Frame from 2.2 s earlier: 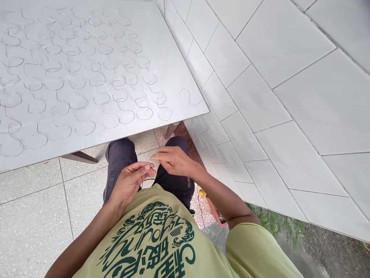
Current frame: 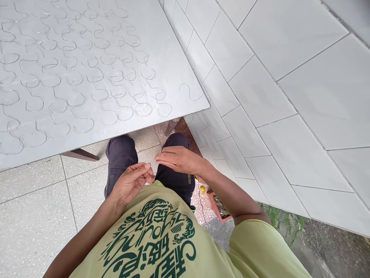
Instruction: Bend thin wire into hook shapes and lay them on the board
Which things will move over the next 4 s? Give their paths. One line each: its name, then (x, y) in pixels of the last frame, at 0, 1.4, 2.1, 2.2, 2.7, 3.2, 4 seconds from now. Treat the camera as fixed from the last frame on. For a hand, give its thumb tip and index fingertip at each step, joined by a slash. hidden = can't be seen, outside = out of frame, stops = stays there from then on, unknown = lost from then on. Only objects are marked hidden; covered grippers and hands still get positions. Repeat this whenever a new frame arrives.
thin wire hook: (154, 167) (157, 159) (160, 167) (160, 167) (157, 163) (154, 160) (166, 123)
left hand: (150, 166)/(152, 174) (152, 168)/(154, 163) (151, 165)/(158, 165) (148, 163)/(157, 165) (148, 163)/(151, 165) (145, 161)/(149, 158) (119, 163)/(119, 160)
right hand: (158, 165)/(157, 163) (159, 147)/(156, 148) (162, 148)/(160, 151) (163, 148)/(161, 150) (169, 143)/(164, 147) (160, 156)/(163, 164) (170, 124)/(174, 134)

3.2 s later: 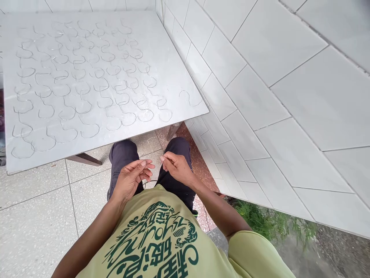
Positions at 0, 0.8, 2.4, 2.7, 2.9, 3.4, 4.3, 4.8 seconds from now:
thin wire hook: (156, 163) (167, 125) hidden (135, 24) stops
thin wire hook: (190, 98) (190, 98) (190, 98) (190, 98) (190, 98) (190, 98) (190, 98) (186, 112)
left hand: (147, 163)/(151, 161) (122, 166)/(122, 163) unknown
right hand: (161, 159)/(164, 167) (171, 128)/(175, 138) unknown

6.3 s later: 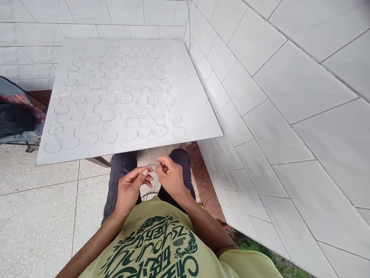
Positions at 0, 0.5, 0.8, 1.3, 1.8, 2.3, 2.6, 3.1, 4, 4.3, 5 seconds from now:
thin wire hook: (153, 164) (145, 171) (141, 175) (141, 175) (141, 178) (145, 175) (148, 172) (149, 169) (151, 178) (149, 176) (150, 184)
left hand: (147, 172)/(151, 169) (141, 172)/(142, 166) (140, 175)/(139, 168) (141, 177)/(139, 171) (141, 176)/(142, 174) (142, 179)/(143, 175) (143, 178)/(145, 171) (143, 180)/(148, 182) (145, 181)/(151, 182) (146, 175)/(149, 173) (152, 182)/(150, 184)
right hand: (158, 164)/(156, 163) (153, 179)/(150, 178) (146, 184)/(144, 177) (147, 183)/(146, 182) (144, 187)/(144, 183) (149, 178)/(149, 182) (153, 176)/(152, 180) (155, 174)/(151, 172) (155, 180)/(150, 179) (154, 181)/(148, 182) (157, 190)/(148, 191)

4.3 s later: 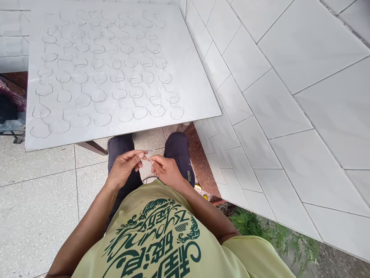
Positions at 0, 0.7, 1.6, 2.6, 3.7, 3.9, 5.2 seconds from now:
thin wire hook: (147, 157) (149, 164) (152, 176) (151, 167) (151, 154) (152, 152) (148, 153)
left hand: (144, 156)/(147, 154) (150, 162)/(149, 164) (152, 164)/(155, 163) (149, 159)/(150, 160) (152, 161)/(152, 163) (149, 161)/(149, 162) (147, 159)/(151, 159)
right hand: (152, 162)/(146, 163) (156, 170)/(147, 172) (155, 173)/(149, 178) (155, 165)/(152, 170) (154, 155)/(157, 160) (158, 152)/(158, 150) (155, 154)/(149, 154)

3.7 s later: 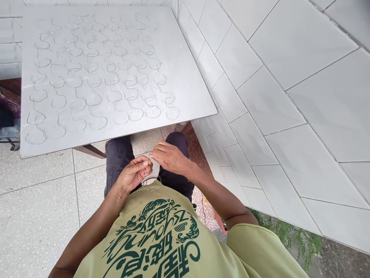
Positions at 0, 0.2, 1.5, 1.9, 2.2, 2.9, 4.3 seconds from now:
left hand: (149, 163)/(149, 164) (146, 163)/(146, 164) (144, 161)/(148, 161) (143, 160)/(147, 159) (144, 164)/(148, 164) (139, 161)/(141, 161) (147, 164)/(148, 165)
right hand: (151, 157)/(154, 161) (154, 153)/(155, 151) (151, 155)/(146, 155) (151, 157)/(144, 157) (151, 159)/(144, 160) (151, 157)/(149, 153) (159, 157)/(153, 153)

